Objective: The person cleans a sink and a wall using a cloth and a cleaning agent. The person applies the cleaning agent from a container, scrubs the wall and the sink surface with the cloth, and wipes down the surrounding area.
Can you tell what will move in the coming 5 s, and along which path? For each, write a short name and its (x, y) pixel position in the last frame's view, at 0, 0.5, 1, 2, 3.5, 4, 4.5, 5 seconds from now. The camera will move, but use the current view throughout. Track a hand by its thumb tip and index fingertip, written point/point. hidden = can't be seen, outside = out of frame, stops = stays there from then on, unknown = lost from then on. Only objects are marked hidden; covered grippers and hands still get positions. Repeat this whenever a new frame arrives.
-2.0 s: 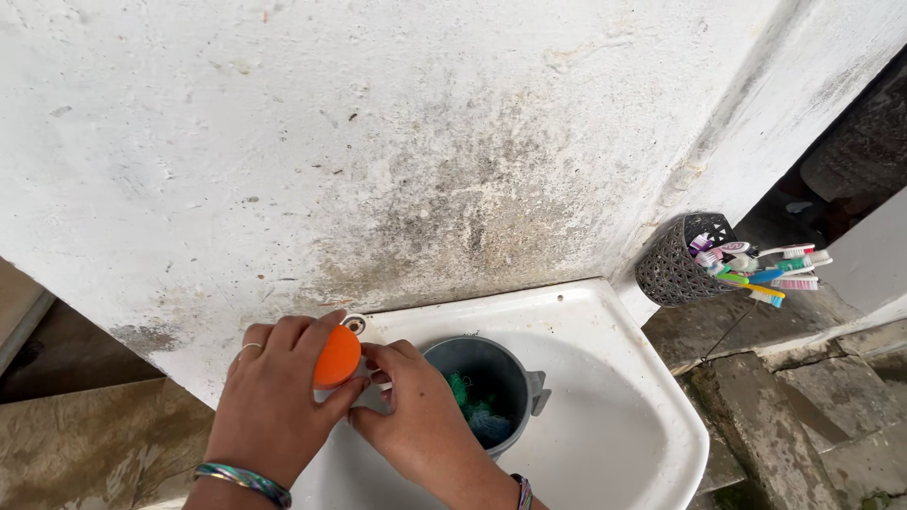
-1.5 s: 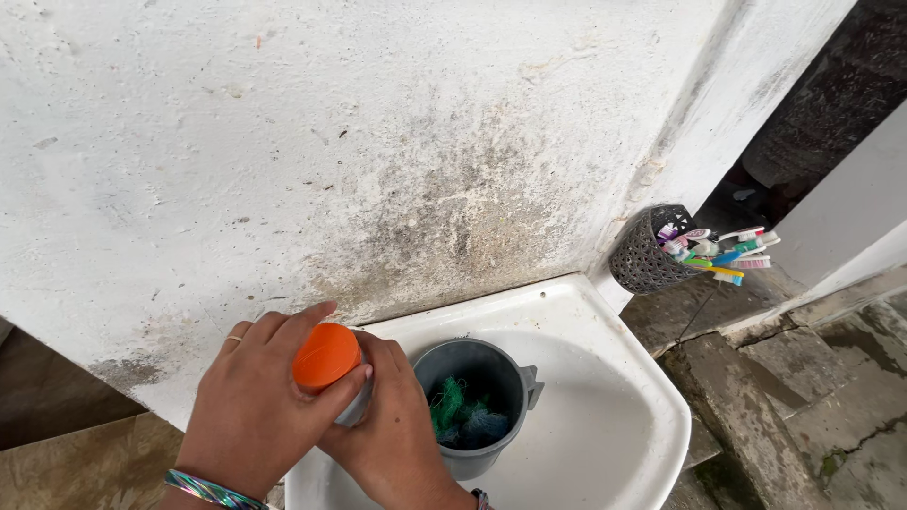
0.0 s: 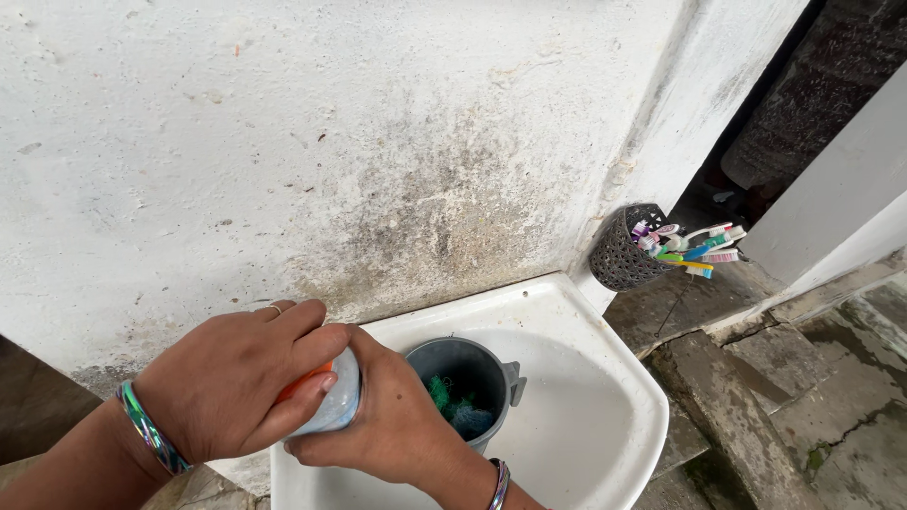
clear plastic jar of cleaning powder: (329, 397) (341, 402) (353, 411) (405, 414) (510, 347) (501, 356) (493, 363) (505, 371)
orange jar lid: (303, 382) (310, 393) (332, 388) (384, 378) (488, 323) (480, 334) (462, 339) (477, 337)
blue mesh scrubbing cloth: (472, 419) (472, 419) (472, 419) hidden hidden (463, 333) (469, 340) (495, 340)
left hand: (325, 385)/(337, 346) (340, 379)/(349, 356) (354, 391)/(370, 373) (405, 393)/(412, 359) (450, 380)/(442, 350) (459, 306)/(467, 305) (465, 351)/(460, 333) (509, 351)/(499, 313)
right hand: (297, 452)/(314, 358) (297, 453)/(328, 361) (310, 461)/(336, 383) (397, 465)/(384, 358) (502, 391)/(503, 310) (498, 401)/(494, 323) (485, 403)/(487, 323) (492, 405)/(490, 333)

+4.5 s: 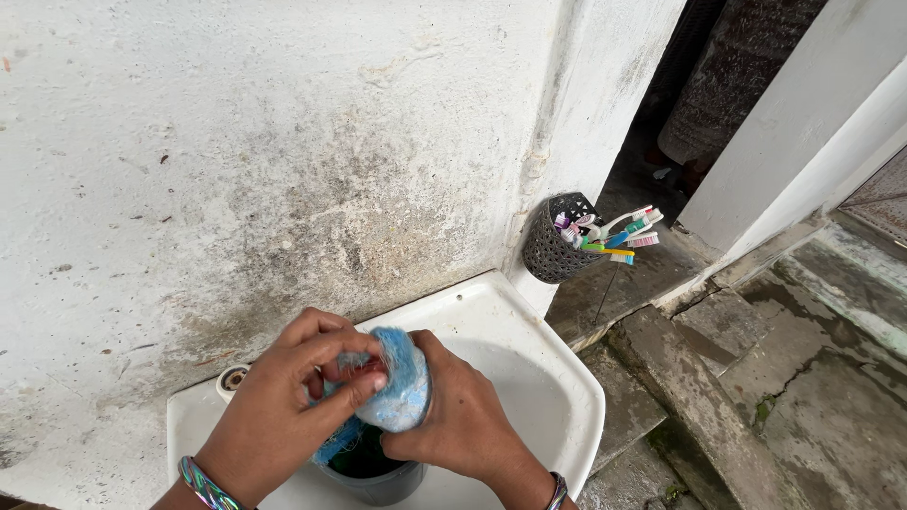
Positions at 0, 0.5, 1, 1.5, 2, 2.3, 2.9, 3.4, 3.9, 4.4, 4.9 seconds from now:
clear plastic jar of cleaning powder: (397, 398) (406, 407) (409, 407) (391, 391) (415, 380) (395, 406) (357, 391) (350, 398) (374, 423) (395, 385) (395, 392)
orange jar lid: (363, 374) (372, 372) (379, 366) (385, 360) (391, 354) (367, 387) (320, 402) (289, 413) (328, 460) (354, 437) (338, 420)
blue mesh scrubbing cloth: (380, 371) (399, 372) (371, 405) (355, 412) (346, 458) (339, 453) stops
left hand: (372, 386)/(371, 364) (409, 384)/(404, 340) (403, 376)/(408, 352) (390, 340)/(386, 313) (371, 341)/(370, 313) (386, 403)/(396, 350) (358, 327)/(333, 343) (283, 343)/(333, 381) (325, 399)/(376, 386) (350, 353)/(387, 376) (355, 354)/(383, 371)
right hand: (389, 446)/(399, 350) (392, 449)/(402, 360) (390, 448)/(395, 354) (362, 422)/(405, 329) (407, 418)/(430, 326) (379, 455)/(390, 346) (355, 437)/(383, 334) (326, 465)/(357, 334) (376, 499)/(357, 334) (434, 386)/(419, 372) (432, 419)/(440, 416)

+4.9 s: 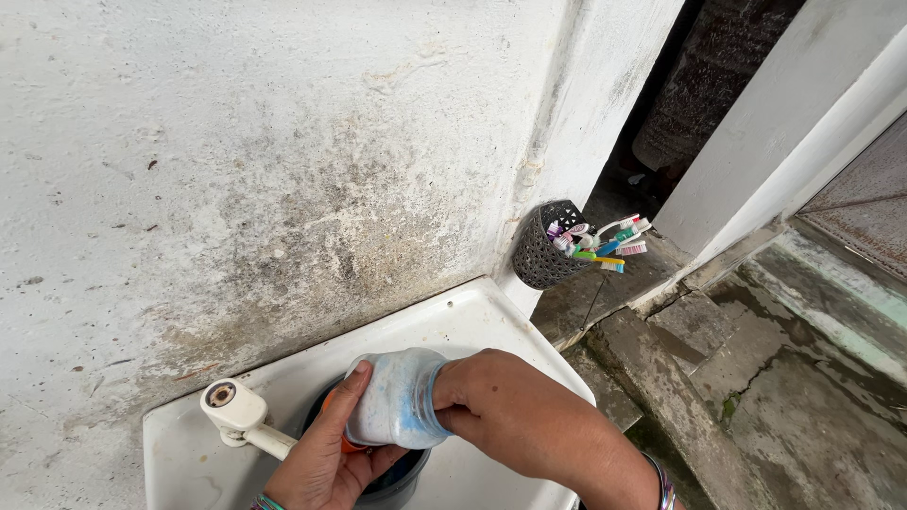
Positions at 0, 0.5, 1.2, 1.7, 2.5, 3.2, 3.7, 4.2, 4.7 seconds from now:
clear plastic jar of cleaning powder: (397, 399) (402, 361) (370, 364) (393, 378) (398, 443) outside (80, 480) (138, 444) (187, 432)
orange jar lid: (340, 429) (352, 419) (317, 432) (339, 443) outside outside outside outside outside
left hand: (357, 361)/(384, 378) (351, 339)/(387, 351) (307, 341)/(349, 358) (331, 355)/(373, 365) (328, 443)/(360, 437) outside outside/(54, 484) (25, 444)/(122, 435) (101, 417)/(179, 416)
right hand: (443, 425)/(449, 421) (449, 339)/(435, 324) (522, 236)/(515, 227) (578, 285)/(574, 281) (516, 490)/(491, 484) outside (218, 380)/(211, 367) (247, 372)/(237, 361) (206, 434)/(214, 427)

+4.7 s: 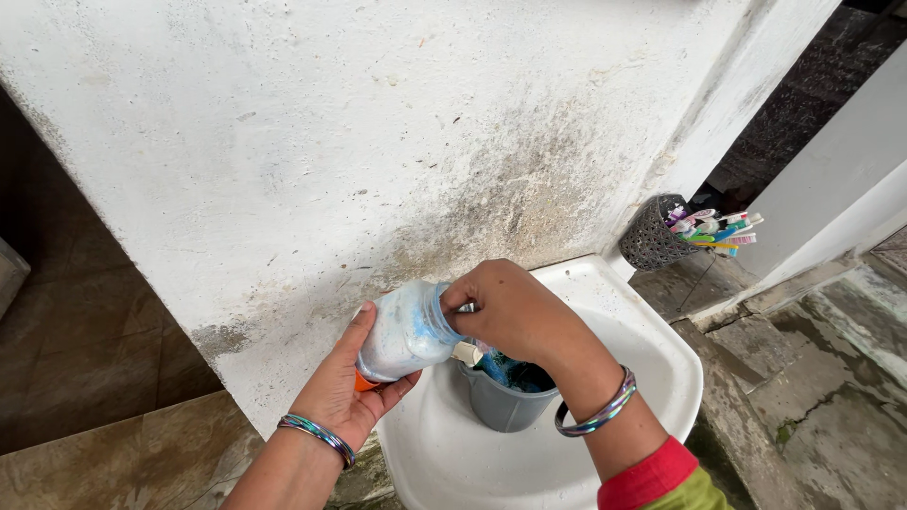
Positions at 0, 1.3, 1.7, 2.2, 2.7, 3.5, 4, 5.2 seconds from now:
clear plastic jar of cleaning powder: (408, 331) (369, 326) (363, 323) (371, 328) (429, 357) (475, 375) (528, 380) (624, 413)
orange jar lid: (364, 381) (324, 382) (320, 381) (329, 386) (382, 402) (430, 425) (484, 437) (583, 380)
left hand: (367, 306)/(389, 323) (322, 307)/(343, 323) (314, 307)/(335, 324) (322, 313)/(342, 328) (394, 329)/(415, 351) (437, 349)/(451, 366) (490, 356)/(497, 369) (628, 378)/(577, 349)
right hand: (455, 326)/(454, 323) (439, 298)/(433, 291) (425, 299)/(422, 291) (445, 340)/(433, 325) (474, 364)/(467, 362) (590, 416)/(588, 398) (697, 325)/(689, 311) (609, 462)/(621, 373)

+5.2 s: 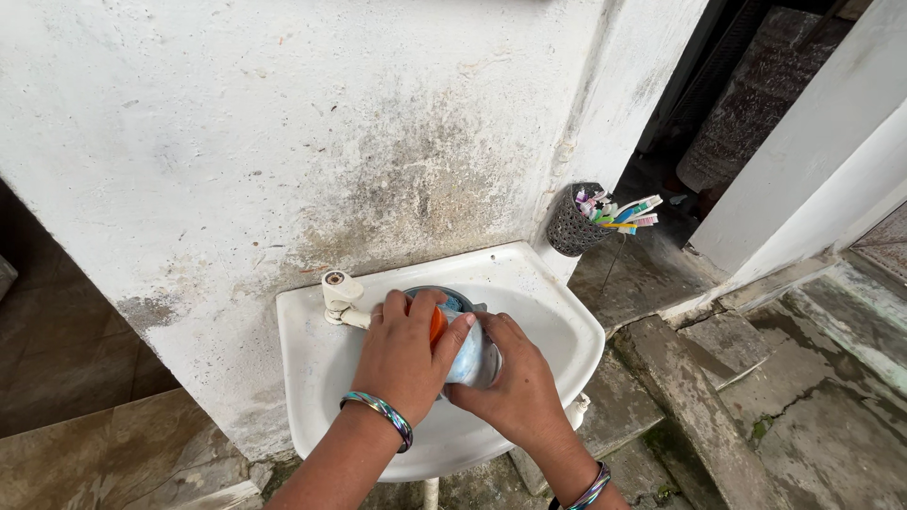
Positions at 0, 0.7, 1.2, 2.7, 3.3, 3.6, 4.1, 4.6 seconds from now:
clear plastic jar of cleaning powder: (469, 354) (445, 370) (437, 383) (440, 389) (308, 367) (193, 379) (139, 422) (156, 454)
orange jar lid: (435, 326) (414, 355) (406, 363) (404, 370) (280, 352) (166, 373) (136, 422) (151, 453)
left hand: (469, 321)/(438, 301) (448, 346)/(415, 330) (425, 381)/(412, 343) (428, 390)/(394, 358) (293, 375)/(274, 323) (174, 390)/(169, 345) (130, 442)/(131, 390) (147, 470)/(148, 417)
right hand: (447, 393)/(474, 321) (440, 410)/(460, 325) (432, 425)/(446, 343) (425, 438)/(450, 350) (292, 416)/(326, 325) (169, 430)/(217, 345) (123, 477)/(164, 388) (147, 476)/(160, 428)

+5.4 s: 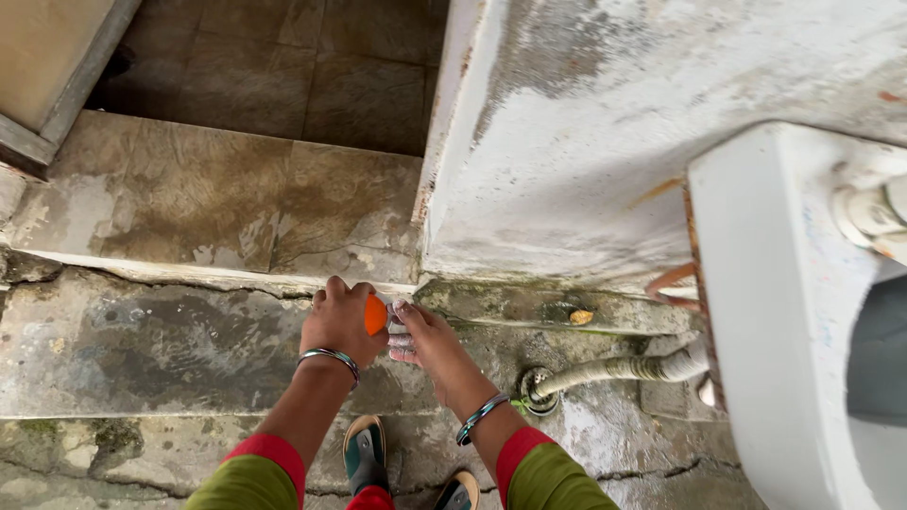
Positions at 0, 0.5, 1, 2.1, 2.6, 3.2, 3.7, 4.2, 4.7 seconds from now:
clear plastic jar of cleaning powder: (380, 320) (374, 279) (373, 265) (351, 245) stops
orange jar lid: (373, 315) (362, 273) (365, 254) (348, 237) stops
left hand: (382, 338)/(369, 295) (370, 294)/(358, 256) (368, 276)/(367, 235) (383, 310)/(382, 238) outside outside outside outside outside
right hand: (404, 308)/(393, 310) (394, 261)/(375, 271) (387, 249)/(375, 254) (425, 268)/(398, 317) outside (817, 299)/(781, 279) outside outside outside

